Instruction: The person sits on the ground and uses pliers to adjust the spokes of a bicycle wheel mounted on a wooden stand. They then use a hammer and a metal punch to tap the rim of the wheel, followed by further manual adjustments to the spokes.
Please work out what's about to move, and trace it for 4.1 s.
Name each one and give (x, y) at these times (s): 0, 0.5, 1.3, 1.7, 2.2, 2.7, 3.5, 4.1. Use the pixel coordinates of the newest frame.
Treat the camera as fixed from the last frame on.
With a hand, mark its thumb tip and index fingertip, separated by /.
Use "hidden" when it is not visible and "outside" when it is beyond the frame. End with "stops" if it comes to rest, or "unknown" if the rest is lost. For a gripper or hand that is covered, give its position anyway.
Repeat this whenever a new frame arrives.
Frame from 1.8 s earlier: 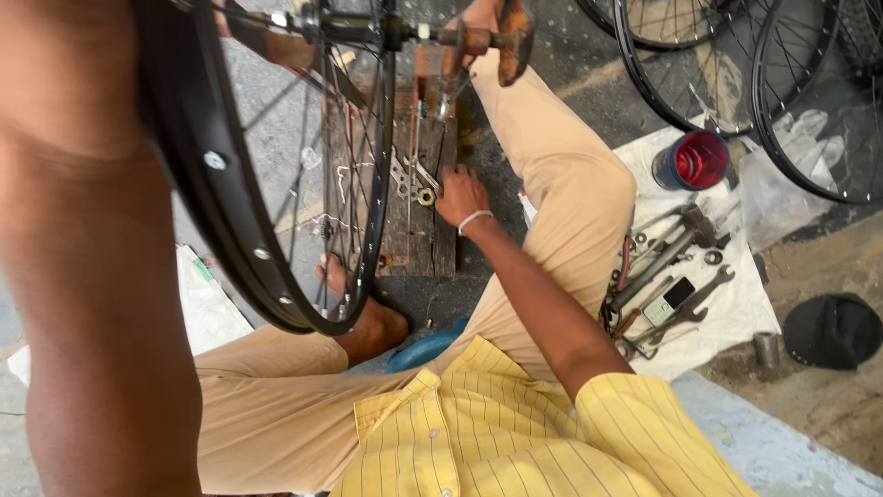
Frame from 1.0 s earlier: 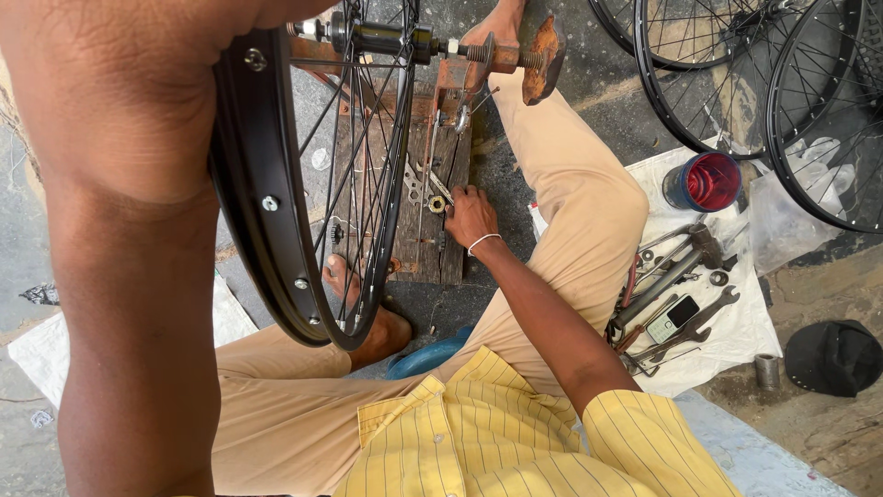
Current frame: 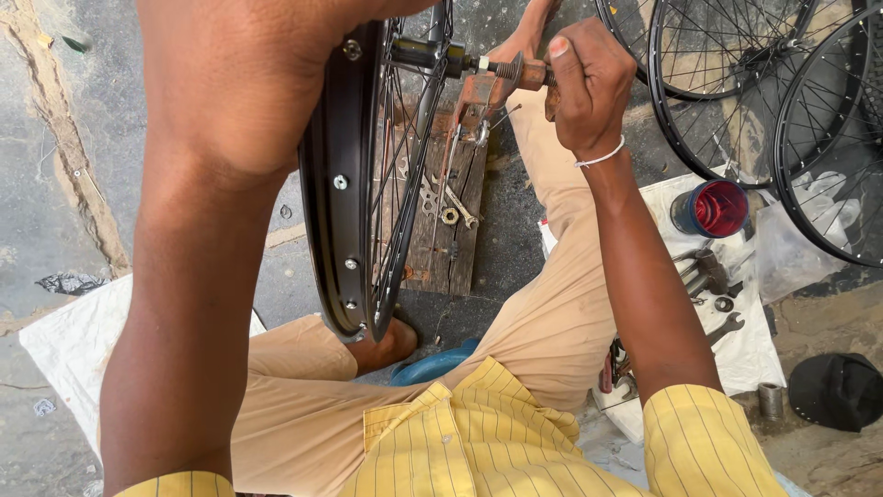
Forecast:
black spoked bicycle wheel: (373, 145) (379, 142) (362, 149) (358, 152) (378, 48) (385, 43) (385, 43) (394, 134)
flat multi-hole spanner: (426, 199) (426, 199) (426, 199) (452, 168) (472, 246) hidden outside (38, 63)
small silver open-end wrench: (459, 206) (459, 206) (448, 193) (465, 179) (508, 213) (334, 437) hidden hidden
rusty orange clamp knob: (559, 86) (567, 86) (533, 94) stops
left hand: (398, 14)/(387, 15) outside/(382, 3) outside/(405, 12) outside unknown
right hand: (562, 38)/(558, 52) (565, 43)/(557, 58) (437, 193)/(477, 172) (461, 198)/(481, 185) (512, 211)/(515, 223) (402, 396)/(382, 384) (422, 277)/(412, 275) (425, 189)/(416, 187)

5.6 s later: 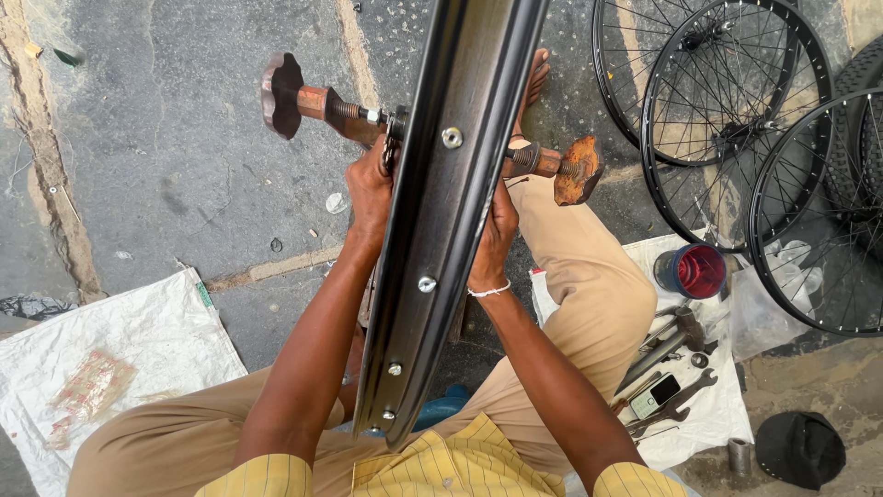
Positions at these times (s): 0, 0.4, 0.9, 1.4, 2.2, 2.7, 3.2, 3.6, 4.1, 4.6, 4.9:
black spoked bicycle wheel: (448, 200) (454, 199) (455, 195) (428, 283) stops
short hollow metal punch: (741, 457) (741, 457) (741, 457) (741, 457) (741, 457) (741, 457) (763, 472) (756, 438) (516, 373) (469, 384) (439, 388)
flat multi-hole spanner: (388, 152) (388, 151) (387, 151) (371, 151) (379, 289) (454, 302) stops
left hand: (409, 148)/(404, 158) (399, 145)/(401, 157) (400, 145)/(401, 153) (384, 155)/(381, 167) (324, 219)/(346, 234) (278, 337)/(296, 343) (324, 387)/(321, 387) (458, 398)/(454, 391) (499, 334)/(517, 342) (456, 346)/(473, 362) (425, 350)/(444, 364)
right hand: (477, 189)/(462, 175) (472, 195)/(462, 199) (472, 194)/(463, 208) (481, 215)/(465, 219) (646, 354)/(651, 348) (672, 418)/(687, 425) (725, 450)/(754, 458) (747, 416)/(741, 433) (511, 382)/(527, 357) (612, 338)/(610, 338) (621, 358)/(634, 361)

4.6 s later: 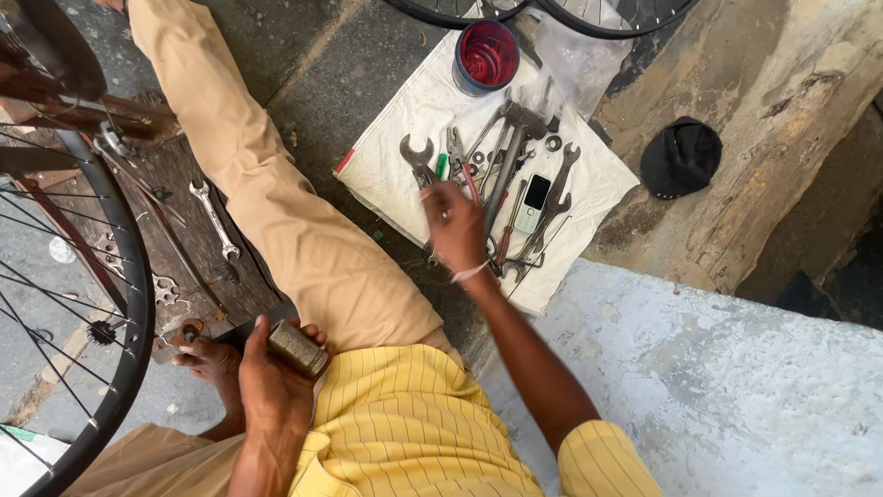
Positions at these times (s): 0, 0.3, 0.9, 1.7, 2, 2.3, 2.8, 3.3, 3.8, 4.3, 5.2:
black spoked bicycle wheel: (69, 290) (69, 290) (69, 290) (69, 290) outside outside outside outside outside stops
steel-handled hammer: (508, 163) (510, 157) (508, 120) (516, 79) (461, 142) (463, 146) (436, 155) (340, 219) (327, 238) (256, 218) hidden
short hollow metal punch: (298, 348) (270, 374) (229, 380) outside outside outside outside outside outside hidden hidden
left hand: (257, 324)/(293, 324) (224, 351)/(263, 348) (180, 379)/(226, 331) (137, 487)/outside outside outside outside outside outside unknown
right hand: (426, 202)/(428, 203) (487, 209)/(501, 204) (482, 148)/(488, 149) (468, 93)/(475, 90) (417, 183)/(409, 170) (423, 168)/(420, 166) (398, 179)/(394, 179) (291, 237)/(305, 232) (298, 300)/(303, 274) (202, 342)/(145, 277) unknown

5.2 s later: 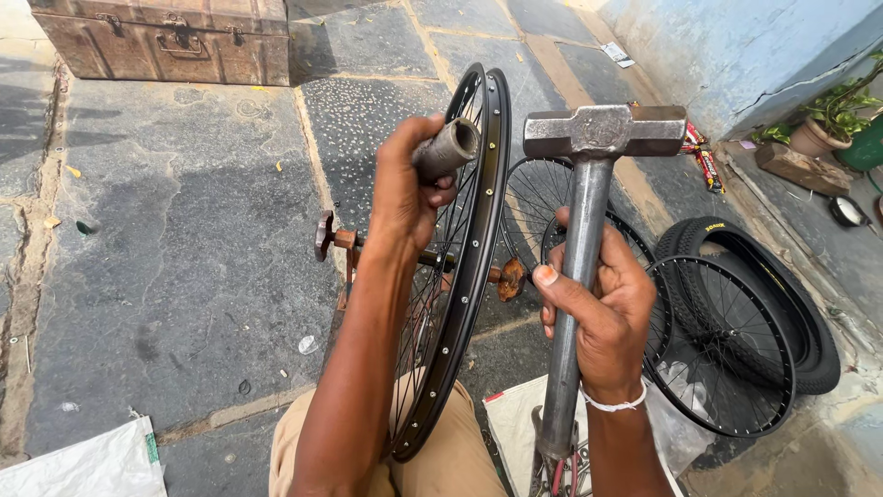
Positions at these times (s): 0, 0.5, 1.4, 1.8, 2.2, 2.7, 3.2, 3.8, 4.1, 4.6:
black spoked bicycle wheel: (453, 262) (453, 262) (453, 262) (453, 262) (453, 262) (477, 245) (487, 253) (481, 253) (481, 250) (450, 256)
steel-handled hammer: (582, 255) (573, 255) (550, 239) (660, 223) (555, 304) (573, 308) (570, 324) (559, 349) (549, 357) (578, 346)
short hollow metal punch: (446, 149) (456, 150) (455, 147) (452, 147) (402, 130) (386, 120) (397, 128) (400, 131) (403, 128) (433, 142)
left hand: (431, 117)/(443, 135) (434, 114)/(445, 137) (434, 112)/(441, 133) (429, 112)/(438, 133) (379, 99)/(386, 118) (356, 91)/(369, 115) (369, 98)/(377, 124) (374, 101)/(382, 126) (377, 101)/(380, 128) (414, 113)/(421, 131)
right hand: (543, 272)/(558, 217) (538, 260)/(603, 182) (526, 253)/(582, 172) (586, 238)/(690, 165) (504, 299)/(534, 271) (524, 294)/(554, 272) (525, 313)/(552, 285) (514, 344)/(539, 315) (505, 347)/(533, 322) (564, 336)/(571, 300)

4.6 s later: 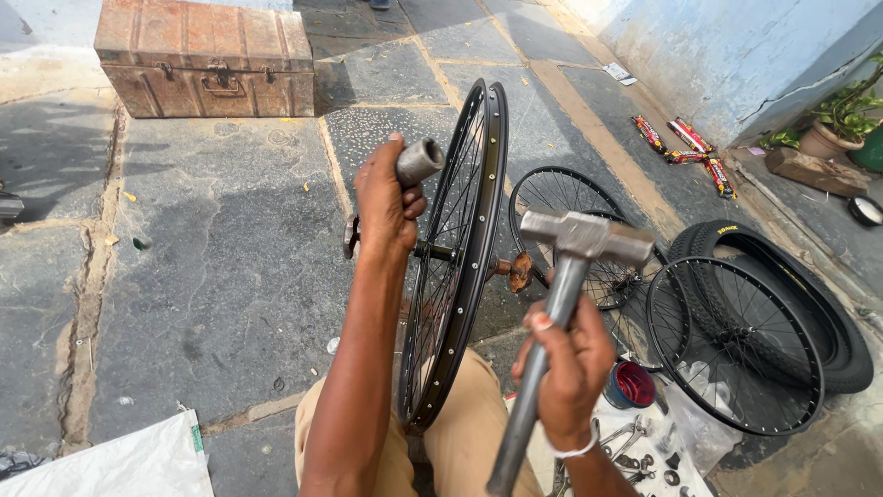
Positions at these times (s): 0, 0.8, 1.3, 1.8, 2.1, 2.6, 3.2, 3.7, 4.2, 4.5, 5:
steel-handled hammer: (552, 324) (516, 245) (501, 231) (622, 207) (530, 215) (575, 207) (671, 285) (559, 227) (544, 226) (573, 255) (610, 315)
short hollow metal punch: (418, 162) (441, 177) (431, 177) (441, 179) (437, 174) (439, 179) (434, 180) (424, 185) (435, 180) (362, 154) (529, 321)
left hand: (399, 138)/(407, 154) (411, 140)/(424, 161) (409, 142)/(420, 161) (408, 146)/(420, 161) (403, 144)/(414, 162) (404, 143)/(417, 162) (404, 143)/(417, 164) (396, 144)/(407, 164) (396, 139)/(412, 162) (339, 125)/(367, 143) (545, 278)/(544, 278)
right hand: (538, 316)/(543, 285) (507, 226)/(545, 174) (491, 222)/(522, 168) (594, 205)/(654, 156) (518, 204)/(549, 149) (555, 195)/(605, 142) (718, 231)/(696, 240) (546, 222)/(590, 162) (543, 209)/(590, 163) (537, 245)/(548, 210) (583, 318)/(590, 285)

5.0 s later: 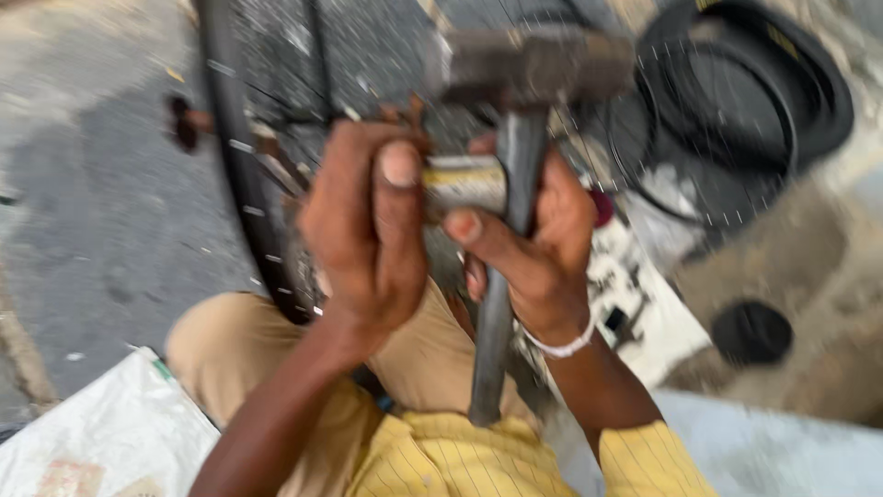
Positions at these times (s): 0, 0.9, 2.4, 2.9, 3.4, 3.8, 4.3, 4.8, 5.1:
black spoked bicycle wheel: (269, 138) (337, 214) (261, 249) (254, 245) (251, 253) (218, 242) (177, 216) (258, 250) (224, 237)
steel-handled hammer: (513, 200) (544, 313) hidden hidden hidden hidden hidden hidden hidden
short hollow metal punch: (462, 186) (520, 298) hidden hidden hidden hidden hidden hidden hidden
left hand: (387, 170)/(404, 163) (306, 252)/(307, 230) (198, 324)/(226, 329) (246, 368)/(238, 360) (276, 352)/(276, 355) (237, 342)/(226, 343) (213, 296)/(182, 280) (287, 334)/(288, 341) (229, 365)/(211, 361)
right hand: (465, 217)/(489, 153) (533, 300)/(548, 295) (633, 231)/(628, 232) (315, 289)/(355, 296) (323, 289)/(357, 301) (322, 288)/(358, 299) (329, 287)/(359, 300) (321, 289)/(354, 303) (321, 295)/(352, 299)

